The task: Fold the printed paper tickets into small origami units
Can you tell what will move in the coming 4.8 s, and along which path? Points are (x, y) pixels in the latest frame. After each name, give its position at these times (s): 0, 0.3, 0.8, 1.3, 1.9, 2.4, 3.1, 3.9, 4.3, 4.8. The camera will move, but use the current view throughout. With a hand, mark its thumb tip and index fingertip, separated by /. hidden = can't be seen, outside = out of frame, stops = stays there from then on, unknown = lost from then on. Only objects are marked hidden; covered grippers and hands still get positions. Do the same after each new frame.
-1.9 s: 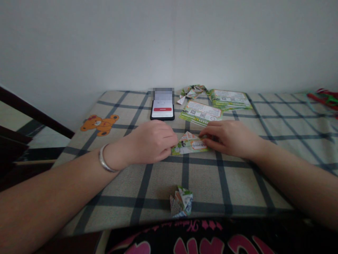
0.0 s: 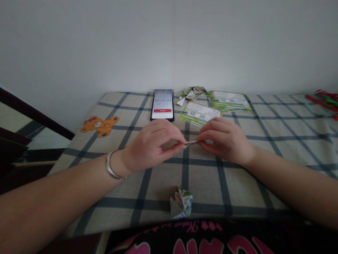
partly folded green-and-white paper ticket: (190, 143) (190, 140) (188, 143) (187, 146) (190, 153) (189, 155) (190, 151) (190, 146) (189, 144) (188, 143)
left hand: (183, 145)/(183, 146) (182, 151)/(189, 154) (179, 147)/(182, 145) (181, 154)/(184, 149) (180, 151)/(184, 152) (180, 149)/(181, 149) (181, 160)/(185, 160) (181, 154)/(189, 153) (181, 152)/(184, 149) (183, 153)/(180, 149)
right hand: (200, 142)/(198, 142) (202, 140)/(199, 140) (199, 143)/(196, 143) (197, 149)/(195, 147) (199, 151)/(190, 141) (197, 158)/(187, 147) (197, 152)/(193, 145) (198, 156)/(196, 152) (197, 153)/(201, 153) (195, 150)/(196, 150)

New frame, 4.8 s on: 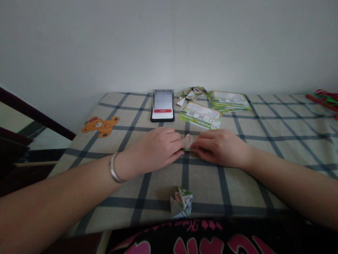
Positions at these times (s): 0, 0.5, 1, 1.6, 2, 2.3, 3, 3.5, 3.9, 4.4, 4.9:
left hand: (183, 152)/(180, 149) (183, 148)/(177, 147) (184, 146)/(179, 146) (182, 146)/(178, 145) (176, 145)/(178, 142) (179, 148)/(183, 149) (179, 149)/(186, 149) (179, 149)/(184, 149) (180, 148)/(182, 150) (169, 146)/(175, 152) (168, 147)/(173, 152)
right hand: (195, 150)/(195, 150) (193, 147)/(197, 147) (191, 146)/(196, 145) (191, 144)/(198, 144) (192, 143)/(199, 143) (193, 143)/(198, 143) (195, 148)/(191, 150) (195, 151)/(192, 150) (199, 153)/(199, 153) (207, 150)/(204, 153) (214, 149)/(208, 154)

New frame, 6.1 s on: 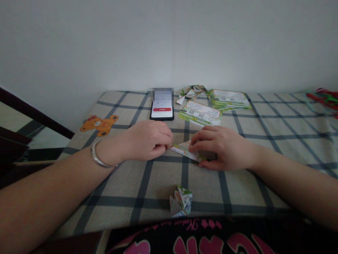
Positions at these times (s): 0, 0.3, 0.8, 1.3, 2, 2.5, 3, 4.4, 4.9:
partly folded green-and-white paper ticket: (186, 150) (186, 143) (185, 141) (184, 143) (184, 145) (190, 143) (183, 142) (190, 143) (190, 142)
left hand: (166, 144)/(168, 151) (177, 148)/(181, 141) (179, 148)/(183, 130) (181, 151)/(185, 135) (180, 148)/(184, 142) (184, 146)/(183, 145) (184, 145)/(184, 141) (181, 148)/(178, 151) (180, 147)/(177, 151)
right hand: (200, 164)/(190, 153) (199, 150)/(189, 141) (198, 146)/(190, 138) (198, 147)/(189, 138) (199, 143)/(197, 143) (201, 144)/(200, 144) (199, 143)/(197, 139) (194, 145)/(196, 144) (194, 144)/(196, 142)

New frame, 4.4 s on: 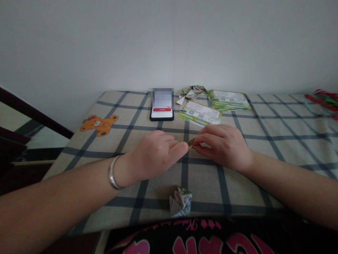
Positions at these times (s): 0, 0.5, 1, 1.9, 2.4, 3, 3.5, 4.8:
partly folded green-and-white paper ticket: (190, 143) (190, 143) (190, 142) (188, 142) (190, 145) (186, 140) (184, 131) (184, 137)
left hand: (181, 148)/(178, 152) (180, 147)/(178, 152) (181, 147)/(178, 153) (184, 144)/(183, 141) (186, 147)/(178, 149) (183, 142)/(181, 141) (177, 136)/(178, 124) (177, 143)/(185, 130)
right hand: (194, 146)/(196, 144) (194, 144)/(196, 143) (193, 145)/(194, 144) (195, 144)/(193, 143) (195, 148)/(198, 150) (200, 144)/(199, 145) (202, 133)/(203, 135) (190, 148)/(187, 137)

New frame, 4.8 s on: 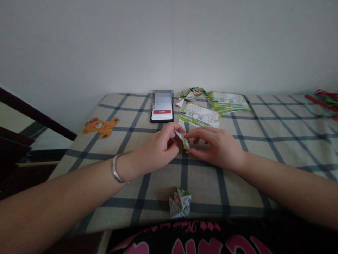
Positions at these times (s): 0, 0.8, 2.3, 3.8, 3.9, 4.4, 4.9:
partly folded green-and-white paper ticket: (183, 140) (181, 140) (183, 140) (187, 145) (187, 144) (187, 143) (187, 147)
left hand: (176, 146)/(184, 134) (185, 143)/(184, 139) (181, 144)/(180, 143) (183, 149)/(177, 151) (181, 148)/(176, 151) (185, 146)/(182, 144) (186, 148)/(180, 151)
right hand: (188, 151)/(186, 140) (194, 142)/(190, 143) (194, 143)/(191, 141) (192, 144)/(194, 145) (191, 144)/(196, 144) (192, 144)/(191, 143) (194, 150)/(194, 150)

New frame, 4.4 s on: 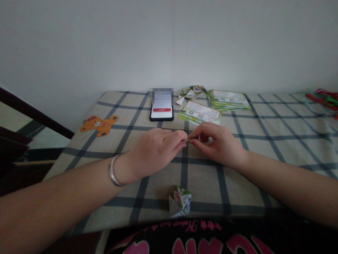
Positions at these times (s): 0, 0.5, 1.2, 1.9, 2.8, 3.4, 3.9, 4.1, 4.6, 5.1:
partly folded green-and-white paper ticket: (187, 140) (187, 144) (180, 142) (177, 146) (178, 143) (177, 144) (176, 140) (176, 137) (178, 137) (182, 133)
left hand: (185, 143)/(182, 141) (186, 145)/(180, 148) (183, 140)/(186, 144) (184, 141)/(187, 145) (184, 143)/(181, 146) (183, 143)/(181, 147) (181, 140)/(181, 144) (181, 137)/(181, 141) (183, 139)/(182, 139) (181, 140)/(182, 121)
right hand: (192, 142)/(192, 141) (195, 148)/(195, 148) (195, 141)/(191, 141) (195, 147)/(190, 144) (189, 145)/(191, 144) (193, 147)/(192, 146) (194, 143)/(194, 142) (191, 138)/(193, 138) (193, 136)/(195, 138) (195, 127)/(201, 127)

